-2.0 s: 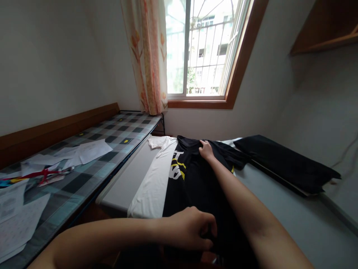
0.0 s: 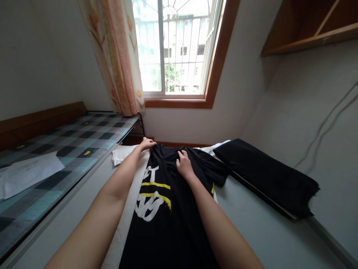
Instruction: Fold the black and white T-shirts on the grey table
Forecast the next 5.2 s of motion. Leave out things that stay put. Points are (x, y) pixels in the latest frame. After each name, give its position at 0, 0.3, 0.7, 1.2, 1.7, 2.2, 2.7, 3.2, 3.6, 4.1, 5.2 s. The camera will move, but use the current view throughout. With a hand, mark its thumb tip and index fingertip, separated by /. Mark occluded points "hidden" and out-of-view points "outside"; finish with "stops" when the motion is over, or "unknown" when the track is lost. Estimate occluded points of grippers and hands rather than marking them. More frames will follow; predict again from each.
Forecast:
black T-shirt with white and yellow print: (172, 205) (171, 204) (170, 204) (171, 204) (174, 207) (171, 219) (166, 243) (164, 255) (164, 245) (163, 250) (171, 233)
right hand: (178, 159)/(178, 151) (178, 160)/(179, 151) (174, 161)/(176, 152) (177, 159)/(178, 152) (176, 162)/(180, 153) (163, 215)/(176, 210) (166, 243)/(170, 252) outside outside/(160, 265) unknown

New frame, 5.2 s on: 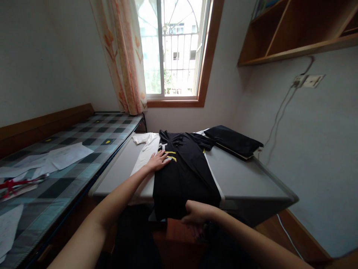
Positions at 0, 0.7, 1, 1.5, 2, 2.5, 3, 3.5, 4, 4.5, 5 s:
left hand: (170, 161)/(169, 154) (176, 156)/(175, 149) (175, 157)/(175, 150) (174, 158)/(174, 152) (173, 150)/(173, 147) (172, 138)/(169, 133) (172, 141)/(174, 138) (170, 138)/(168, 136) (163, 133)/(162, 133) (162, 132)/(162, 130) (171, 134)/(171, 135)
right hand: (180, 225)/(191, 230) (184, 149)/(182, 148) (180, 145)/(178, 140) (182, 144)/(180, 145) (179, 145)/(180, 142) (179, 145)/(182, 141) (179, 146)/(181, 141) (179, 146)/(181, 141) (180, 145)/(180, 141) (179, 144)/(177, 143) (182, 142)/(178, 142)

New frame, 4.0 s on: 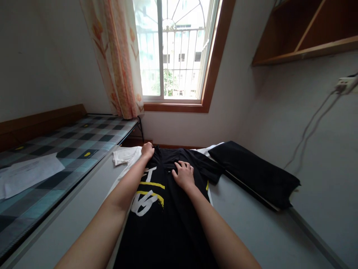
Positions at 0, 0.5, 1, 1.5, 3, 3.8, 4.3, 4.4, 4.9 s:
black T-shirt with white and yellow print: (169, 209) (167, 208) (167, 207) (167, 208) (172, 209) (168, 210) (161, 209) (160, 209) (158, 212)
left hand: (153, 149)/(153, 148) (152, 146)/(153, 144) (164, 150)/(164, 151) (166, 151)/(165, 151) (167, 178)/(169, 168) (183, 162)/(181, 158) (162, 143)/(161, 145) (157, 147)/(156, 149) (158, 160)/(156, 154)
right hand: (173, 170)/(174, 163) (172, 169)/(170, 165) (175, 166)/(171, 164) (176, 168)/(173, 166) (211, 155)/(212, 155) (183, 151)/(180, 145) (169, 166)/(170, 160) (164, 181)/(166, 176) (168, 211)/(180, 210)

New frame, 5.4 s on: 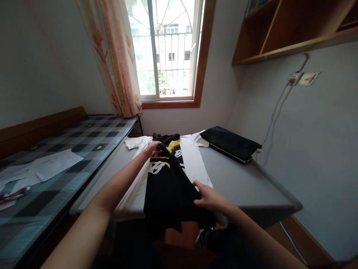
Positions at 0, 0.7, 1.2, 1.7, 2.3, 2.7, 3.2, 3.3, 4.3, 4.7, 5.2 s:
right hand: (196, 203)/(191, 188) (186, 220)/(176, 204) (161, 247)/(163, 246) (158, 211)/(156, 207) (166, 150)/(166, 144) (169, 140)/(172, 135) (177, 135)/(176, 135) (178, 134)/(177, 135) (164, 141)/(166, 138) (163, 156)/(163, 148) (174, 190)/(171, 181)

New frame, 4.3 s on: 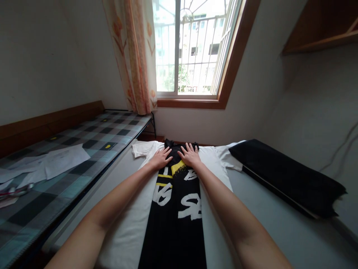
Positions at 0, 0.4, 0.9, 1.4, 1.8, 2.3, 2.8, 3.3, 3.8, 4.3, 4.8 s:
black T-shirt with white and yellow print: (177, 202) (176, 201) (173, 213) (174, 218) (173, 227) (170, 252) (170, 266) (173, 234) (174, 252) (172, 263) (175, 257)
left hand: (172, 158)/(172, 150) (171, 178)/(175, 166) (150, 253)/(145, 246) outside outside outside outside outside outside outside outside
right hand: (178, 153)/(181, 147) (175, 175)/(175, 162) (186, 249)/(183, 229) outside outside outside outside outside outside outside outside

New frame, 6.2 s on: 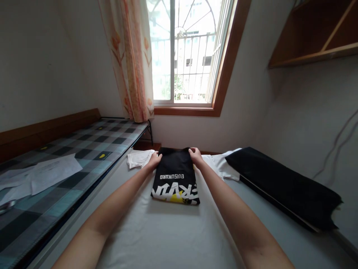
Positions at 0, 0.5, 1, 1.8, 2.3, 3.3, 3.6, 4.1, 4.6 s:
black T-shirt with white and yellow print: (175, 176) (175, 175) (175, 176) (176, 177) (176, 177) (181, 133) (184, 154) (185, 175) (185, 175)
left hand: (163, 153)/(161, 153) (165, 154)/(161, 149) (163, 167)/(160, 160) (177, 164)/(176, 156) (169, 152)/(164, 148) (165, 118)/(167, 114) (165, 168)/(170, 171) (174, 191)/(178, 185) (168, 195)/(170, 194)
right hand: (189, 148)/(190, 149) (191, 157)/(192, 152) (191, 163)/(191, 155) (175, 160)/(176, 154) (185, 152)/(191, 147) (199, 118)/(197, 109) (206, 169)/(196, 168) (194, 191)/(192, 187) (206, 202)/(195, 189)

